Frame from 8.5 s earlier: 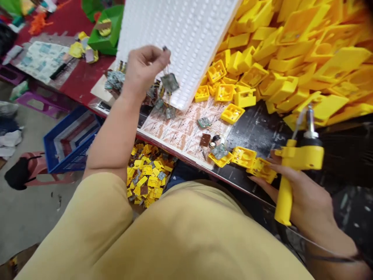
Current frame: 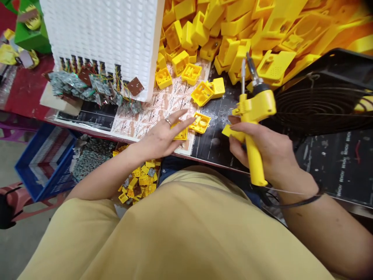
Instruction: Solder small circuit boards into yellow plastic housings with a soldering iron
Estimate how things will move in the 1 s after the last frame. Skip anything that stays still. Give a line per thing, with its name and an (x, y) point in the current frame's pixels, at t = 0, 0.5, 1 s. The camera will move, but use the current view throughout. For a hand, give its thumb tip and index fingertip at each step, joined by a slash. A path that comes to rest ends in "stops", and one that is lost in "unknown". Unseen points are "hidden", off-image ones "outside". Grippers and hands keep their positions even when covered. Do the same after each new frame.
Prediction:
yellow soldering iron: (252, 115) (252, 120) (248, 128)
yellow plastic housing: (200, 123) (210, 139) (207, 139)
yellow plastic housing: (234, 132) (231, 138) (228, 146)
left hand: (183, 139)/(194, 120) (208, 148)/(210, 129) (187, 141)/(197, 123)
right hand: (227, 138)/(223, 129) (227, 151)/(232, 136) (219, 156)/(223, 140)

